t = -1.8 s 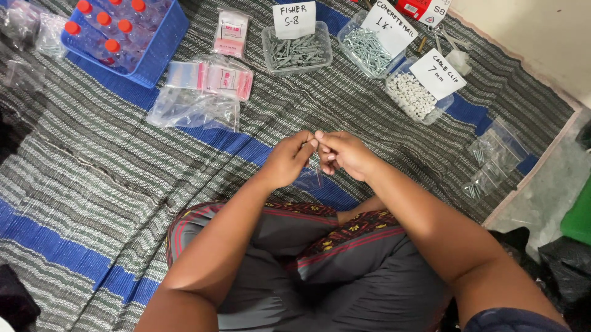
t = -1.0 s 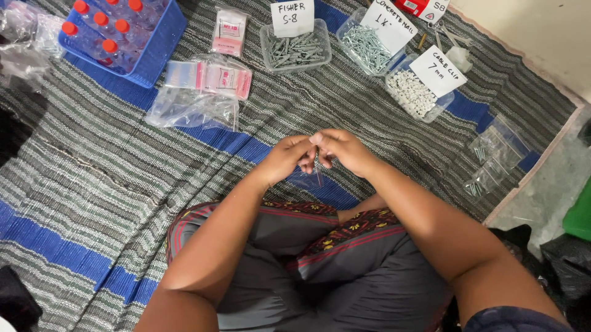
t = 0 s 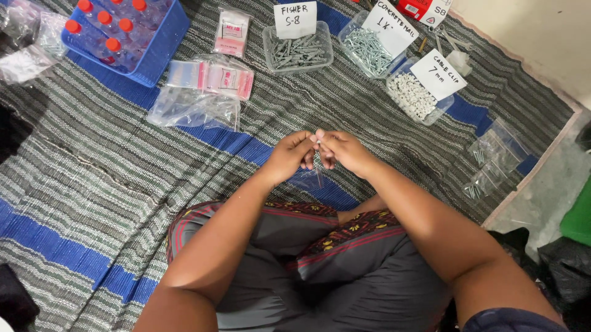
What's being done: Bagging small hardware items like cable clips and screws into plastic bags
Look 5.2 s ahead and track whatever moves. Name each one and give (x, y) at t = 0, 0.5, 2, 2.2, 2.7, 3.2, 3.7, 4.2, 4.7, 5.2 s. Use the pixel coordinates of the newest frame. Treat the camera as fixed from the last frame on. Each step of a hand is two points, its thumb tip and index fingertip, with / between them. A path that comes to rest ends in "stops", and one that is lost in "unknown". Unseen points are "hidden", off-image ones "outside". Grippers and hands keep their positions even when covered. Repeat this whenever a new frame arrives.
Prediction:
bunch of silver nails: (317, 157) (312, 148) (318, 148) (310, 142) (321, 141) (311, 141) (322, 140) (315, 140) (319, 141) (314, 138)
left hand: (314, 137)/(316, 149) (312, 132)/(301, 160) (314, 132)/(314, 153) (306, 130)/(305, 161) (320, 142)/(319, 141) (307, 129)/(305, 161) (318, 140)/(315, 144) (311, 131)/(312, 160) (316, 137)/(315, 147) (306, 126)/(310, 159)
right hand: (320, 129)/(330, 152) (315, 150)/(322, 156) (322, 128)/(331, 147) (316, 143)/(325, 153) (324, 125)/(333, 141) (318, 139)/(329, 154) (325, 127)/(330, 144) (321, 140)/(327, 143) (323, 130)/(329, 144) (320, 136)/(323, 140)

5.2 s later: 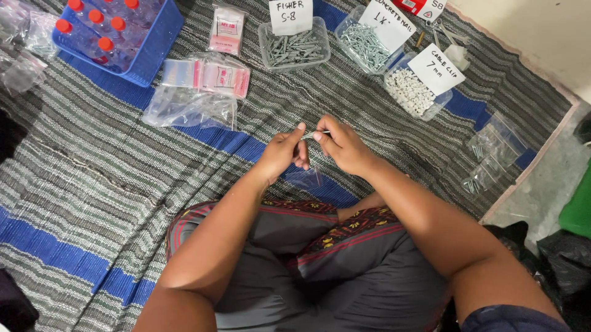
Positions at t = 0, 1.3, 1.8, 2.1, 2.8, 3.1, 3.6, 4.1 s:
left hand: (302, 124)/(306, 157) (314, 132)/(308, 142) (307, 130)/(306, 152) (310, 132)/(309, 144) (306, 128)/(307, 153) (314, 136)/(308, 137) (311, 132)/(311, 157) (313, 140)/(308, 143)
right hand: (316, 134)/(320, 137) (322, 124)/(325, 140) (318, 135)/(319, 135) (319, 132)/(320, 137) (317, 136)/(321, 141) (323, 123)/(328, 144) (321, 131)/(324, 140) (321, 128)/(329, 148)

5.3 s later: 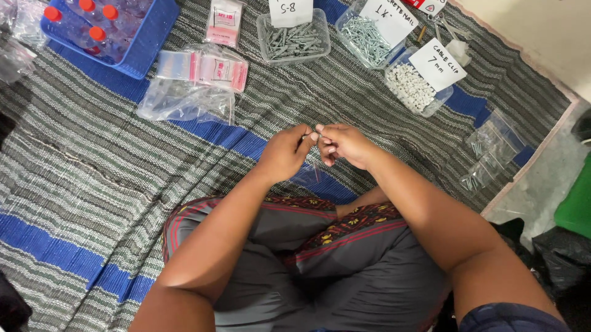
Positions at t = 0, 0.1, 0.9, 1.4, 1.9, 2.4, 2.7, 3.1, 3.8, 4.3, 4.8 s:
left hand: (315, 135)/(309, 144) (316, 137)/(311, 144) (316, 133)/(313, 144) (306, 127)/(299, 146) (310, 130)/(313, 135) (304, 119)/(298, 153) (313, 127)/(314, 142) (313, 132)/(316, 144) (309, 128)/(312, 144) (304, 120)/(300, 152) (309, 126)/(311, 145)
right hand: (320, 126)/(331, 141) (320, 124)/(331, 141) (320, 119)/(328, 141) (313, 136)/(315, 135) (322, 120)/(322, 144) (313, 137)/(317, 142) (325, 120)/(325, 141) (320, 122)/(328, 140) (324, 116)/(327, 143) (313, 132)/(322, 144) (320, 123)/(325, 146)

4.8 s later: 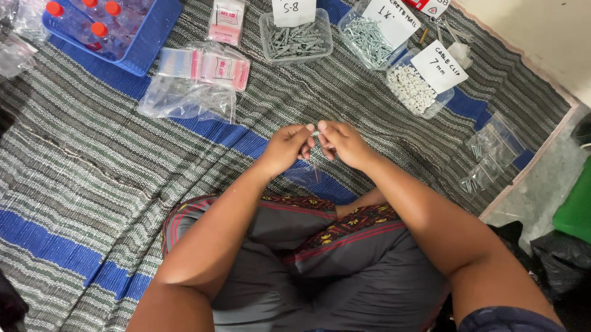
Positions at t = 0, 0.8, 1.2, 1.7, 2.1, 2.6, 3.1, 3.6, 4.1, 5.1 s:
small clear zip bag: (304, 171) (303, 171) (303, 171) (302, 170) (303, 171) (302, 172) (302, 170) (306, 172) (307, 172) (319, 155)
bunch of silver nails: (315, 135) (310, 136) (317, 134) (310, 135) (319, 133) (308, 134) (312, 134) (321, 151) (317, 152) (332, 135)
single silver nail: hidden hidden hidden hidden hidden (322, 129) (357, 105) (358, 115) (357, 122) hidden
left hand: (312, 126)/(313, 145) (307, 121)/(303, 148) (316, 133)/(313, 144) (308, 120)/(299, 148) (317, 133)/(316, 139) (304, 120)/(297, 150) (311, 129)/(312, 146) (315, 156)/(320, 152) (313, 158)/(314, 147) (314, 157)/(315, 149)
right hand: (323, 123)/(328, 146) (314, 136)/(322, 135) (320, 120)/(329, 144) (315, 132)/(323, 135) (323, 118)/(333, 138) (315, 137)/(316, 134) (350, 109)/(350, 106) (357, 121)/(360, 109) (321, 146)/(312, 146) (336, 144)/(334, 132)

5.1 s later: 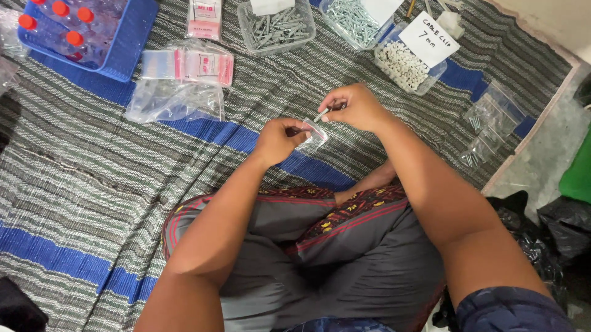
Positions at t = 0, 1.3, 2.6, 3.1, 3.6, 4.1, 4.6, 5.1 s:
small clear zip bag: (311, 136) (308, 132) (297, 127) (295, 111) (294, 113) (292, 120) (295, 145) (294, 163)
bunch of silver nails: (321, 114) (314, 118) (298, 129) (295, 115) (292, 117) (290, 124) (294, 152) (295, 168)
left hand: (306, 139)/(307, 131) (307, 132)/(307, 125) (299, 117)/(297, 113) (300, 120)/(296, 120) (302, 129)/(297, 125) (301, 137)/(299, 135) (304, 149)/(303, 146) (300, 169)/(296, 163)
right hand: (326, 123)/(322, 112) (318, 125)/(314, 115) (312, 132)/(311, 127) (312, 121)/(311, 116) (314, 121)/(312, 117) (306, 127)/(305, 126) (309, 143)/(308, 141) (315, 160)/(313, 156)

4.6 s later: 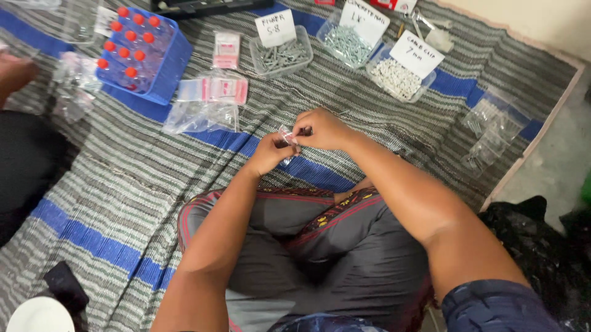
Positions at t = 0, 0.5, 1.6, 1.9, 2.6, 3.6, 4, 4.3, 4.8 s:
small clear zip bag: (288, 145) (288, 161) (301, 139) (298, 134) (300, 132) (299, 129) (301, 141) (301, 143) (298, 138)
bunch of silver nails: (287, 151) (289, 166) (298, 142) (293, 138) (296, 136) (298, 132) (300, 145) (300, 145) (297, 141)
left hand: (299, 151)/(298, 147) (296, 169)/(293, 164) (298, 156)/(298, 150) (304, 152)/(299, 142) (288, 141)/(288, 138) (297, 149)/(294, 141) (296, 156)/(292, 147) (295, 159)/(279, 149) (262, 72)/(259, 72)
right hand: (298, 141)/(297, 139) (304, 156)/(302, 153) (312, 146)/(312, 143) (315, 136)/(315, 134) (316, 132)/(316, 130) (317, 130)/(315, 128) (317, 139)/(315, 140) (317, 143)/(314, 138) (315, 143)/(317, 142)

